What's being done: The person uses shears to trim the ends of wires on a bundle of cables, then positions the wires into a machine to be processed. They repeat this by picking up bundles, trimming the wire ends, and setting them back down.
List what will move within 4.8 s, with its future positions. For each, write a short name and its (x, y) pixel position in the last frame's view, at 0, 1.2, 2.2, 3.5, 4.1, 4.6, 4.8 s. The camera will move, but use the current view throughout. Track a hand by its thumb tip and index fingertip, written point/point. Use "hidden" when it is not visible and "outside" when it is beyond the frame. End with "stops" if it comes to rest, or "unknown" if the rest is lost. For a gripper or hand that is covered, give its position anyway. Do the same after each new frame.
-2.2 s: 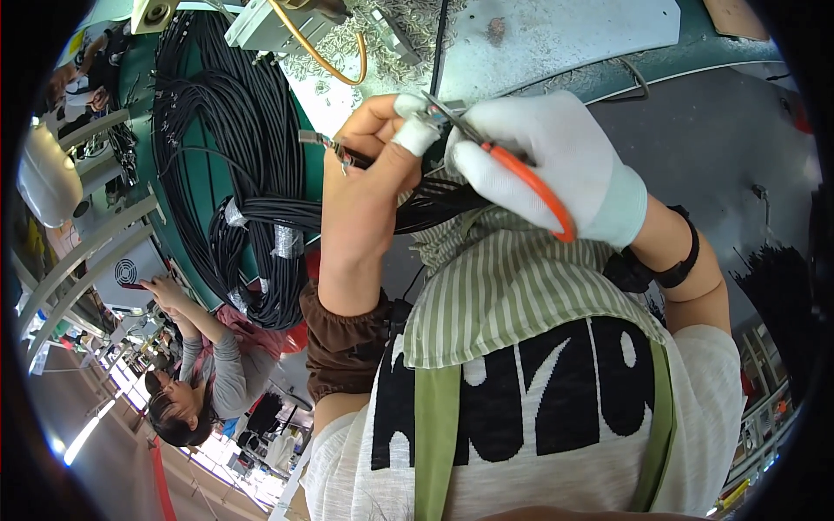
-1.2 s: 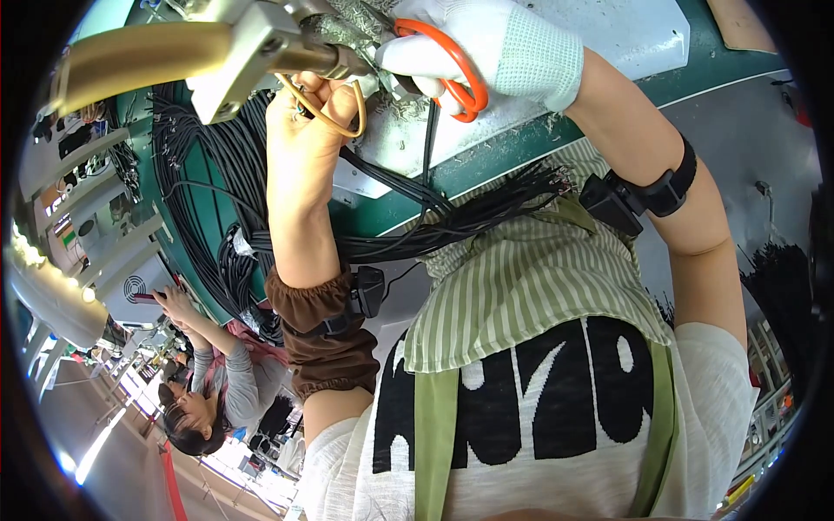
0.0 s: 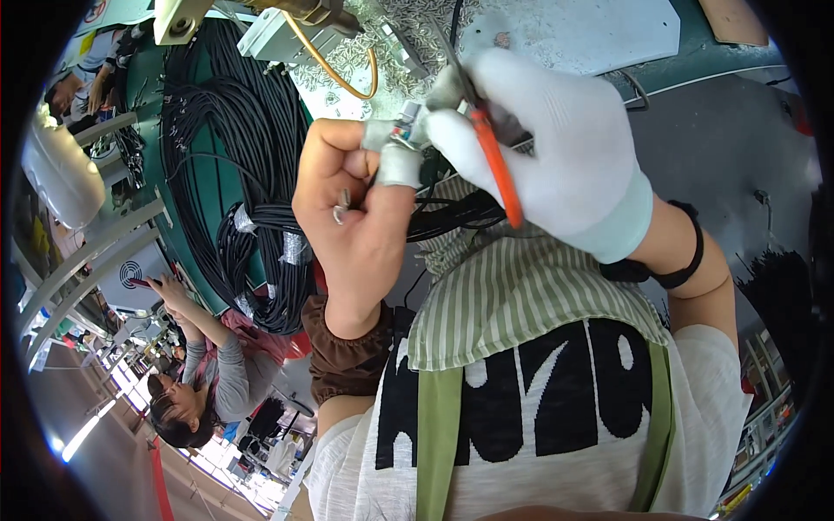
orange-handled shears: (487, 141) (532, 144) (444, 47) (511, 173) (497, 202) (489, 202) (502, 192)
left hand: (407, 163)/(389, 132) (382, 128)/(380, 117) (378, 66)/(365, 48) (454, 201)/(440, 162) (439, 158)/(419, 138) (434, 160)/(412, 141) (439, 150)/(423, 129)
right hand: (446, 162)/(462, 143) (480, 142)/(488, 135) (393, 31)/(418, 61) (475, 175)/(492, 160) (486, 178)/(491, 159) (480, 177)/(486, 162) (478, 184)/(486, 166)

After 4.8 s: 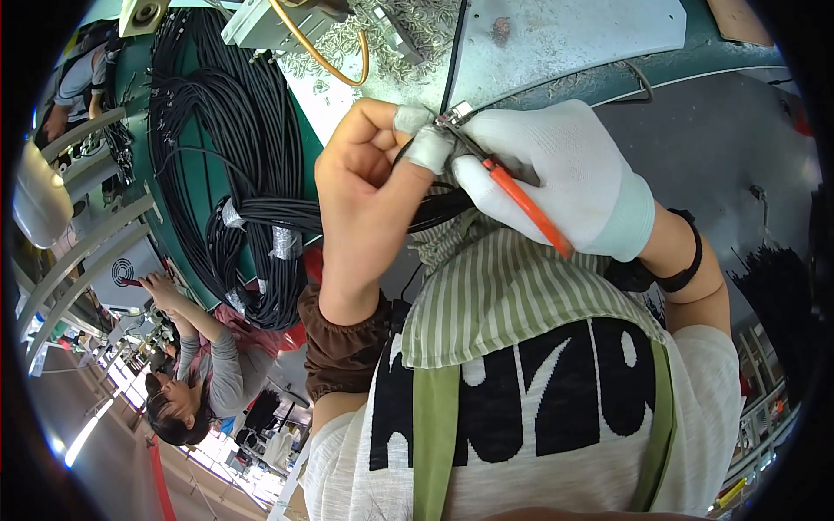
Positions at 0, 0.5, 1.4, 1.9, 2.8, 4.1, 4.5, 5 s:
orange-handled shears: (506, 182) (467, 27) (452, 25) (657, 86) (670, 21) outside outside outside
taped black cable bundle: (265, 211) (254, 156) (272, 69) (263, 225) (161, 390) (194, 142) (223, 141) (223, 141)
taped black cable bundle: (276, 163) (276, 163) (276, 163) (276, 163) (276, 163) (276, 163) (311, 137) (340, 105)
left hand: (437, 137)/(420, 114) (363, 38)/(368, 37) (370, 49)/(360, 51) (414, 257)/(414, 224) (224, 216)/(212, 201) (215, 136)/(192, 113) (345, 163)/(306, 137) (321, 29)/(360, 31)
right hand: (480, 174)/(488, 155) (402, 21)/(443, 4) (393, 12)/(430, 45) (618, 39)/(607, 52) outside outside outside outside

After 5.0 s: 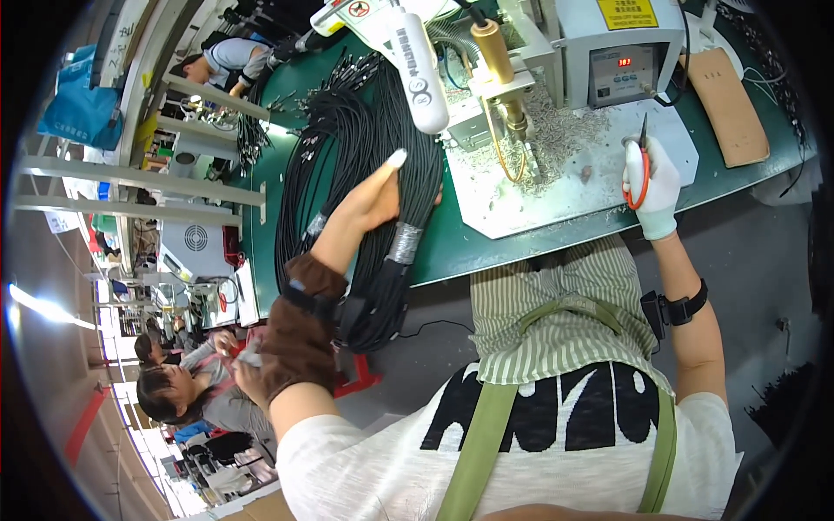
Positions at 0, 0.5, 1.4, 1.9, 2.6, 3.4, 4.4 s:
orange-handled shears: (639, 169) (514, 262) (421, 143) (419, 131) (620, 212) (594, 251) (588, 293)
taped black cable bundle: (408, 228) (414, 201) (370, 237) (340, 239) (383, 257) (406, 178) (445, 174)
left hand: (406, 156)/(434, 170) (371, 99)/(378, 95) (254, 369)/(254, 350) (259, 340)/(262, 315) (378, 281)/(401, 250) (549, 281)/(561, 265) (548, 158)/(557, 158)
right hand: (632, 144)/(628, 139) (500, 240)/(492, 218) (408, 121)/(418, 130) (404, 114)/(414, 122) (607, 190)/(582, 163) (593, 238)/(587, 197) (559, 293)/(568, 297)

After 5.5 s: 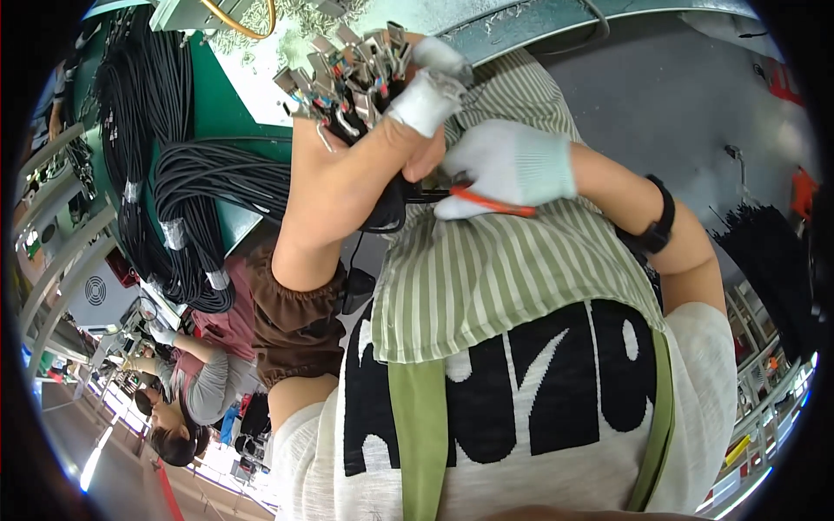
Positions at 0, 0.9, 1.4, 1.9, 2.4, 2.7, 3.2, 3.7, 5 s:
orange-handled shears: (480, 199) (558, 93) (535, 74) (543, 101) (461, 147) (489, 162) (470, 166) (463, 146) (422, 47)
taped black cable bundle: (241, 176) (232, 190) (220, 188) (229, 182) (216, 182) (213, 180) (213, 184) (216, 179) (339, 238)
left hand: (428, 105)/(437, 55) (416, 133)/(416, 103) (408, 142)/(398, 86) (423, 139)/(406, 96) (397, 133)/(365, 96) (404, 147)/(358, 101) (380, 142)/(347, 100) (346, 107)/(351, 90) (317, 90)/(301, 87)
right hand: (451, 199)/(474, 176) (480, 70)/(482, 114) (455, 70)/(461, 85) (471, 81)/(479, 107) (461, 106)/(451, 82) (452, 150)/(450, 138) (439, 150)/(444, 133) (413, 137)/(431, 131) (347, 43)/(396, 74)

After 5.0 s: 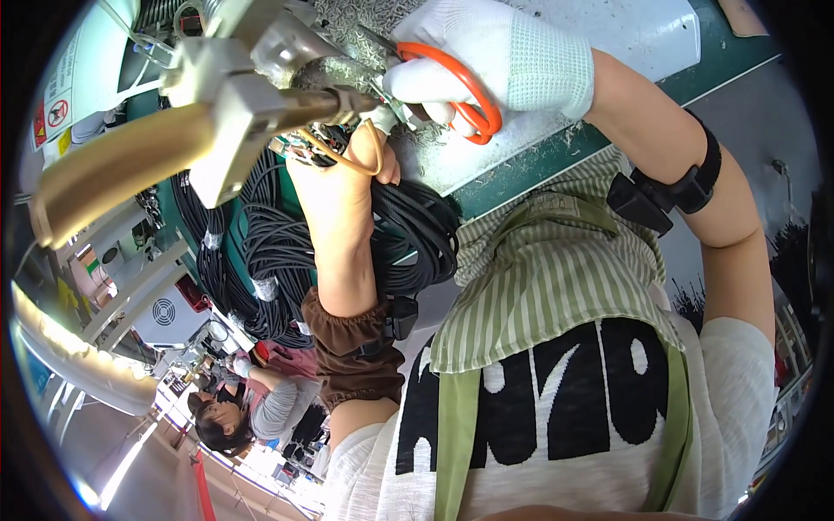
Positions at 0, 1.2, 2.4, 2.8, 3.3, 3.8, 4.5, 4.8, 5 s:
orange-handled shears: (446, 81) (514, 157) (503, 188) (514, 205) (508, 199) (519, 192) (458, 77) (448, 79) (447, 81)
taped black cable bundle: (397, 234) (300, 225) (285, 220) (294, 222) (288, 219) (289, 221) (395, 232) stops
left hand: (373, 118)/(360, 116) (454, 196)/(452, 171) (423, 181)/(392, 154) (442, 179)/(403, 149) (436, 177)/(402, 151) (418, 162)/(400, 146) (355, 114)/(357, 116) (363, 110)/(358, 106) (364, 110)/(353, 102)
right hand: (391, 84)/(431, 104) (474, 170)/(481, 146) (490, 163)/(484, 138) (486, 188)/(497, 174) (480, 189)/(496, 179) (475, 186)/(495, 178) (401, 79)/(425, 79) (385, 75)/(415, 94) (387, 81)/(425, 98)

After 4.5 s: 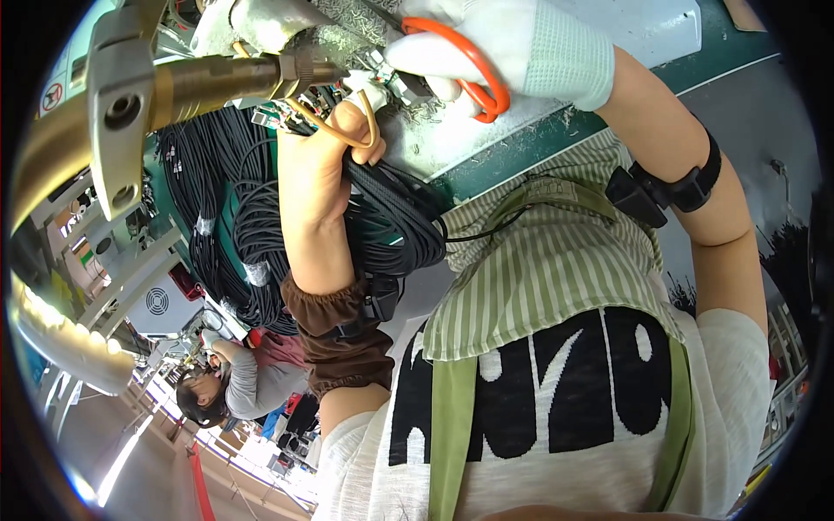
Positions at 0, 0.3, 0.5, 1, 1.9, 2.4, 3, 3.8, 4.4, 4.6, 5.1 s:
orange-handled shears: (456, 63) (447, 64) (445, 66) (454, 68) (493, 135) (556, 162) (513, 168) (519, 194) (538, 159) (516, 77) (455, 51)
taped black cable bundle: (391, 219) (392, 218) (396, 217) (401, 217) (292, 211) (291, 206) (282, 211) (293, 211) (287, 208) (282, 214) (392, 206)
left hand: (351, 99)/(352, 101) (359, 95)/(353, 91) (360, 96)/(348, 87) (370, 99)/(355, 90) (451, 187)/(436, 148) (457, 192)/(453, 162) (440, 171)/(412, 140) (462, 173)/(432, 143) (417, 141)/(404, 128) (357, 104)/(358, 105) (359, 76)/(361, 83)
right hand: (398, 64)/(423, 64) (382, 59)/(412, 79) (384, 65)/(422, 83) (390, 64)/(427, 88) (464, 132)/(488, 112) (497, 151)/(519, 171) (494, 139)/(506, 118) (500, 182)/(504, 166) (484, 161)/(510, 148) (460, 73)/(483, 80) (388, 48)/(426, 55)

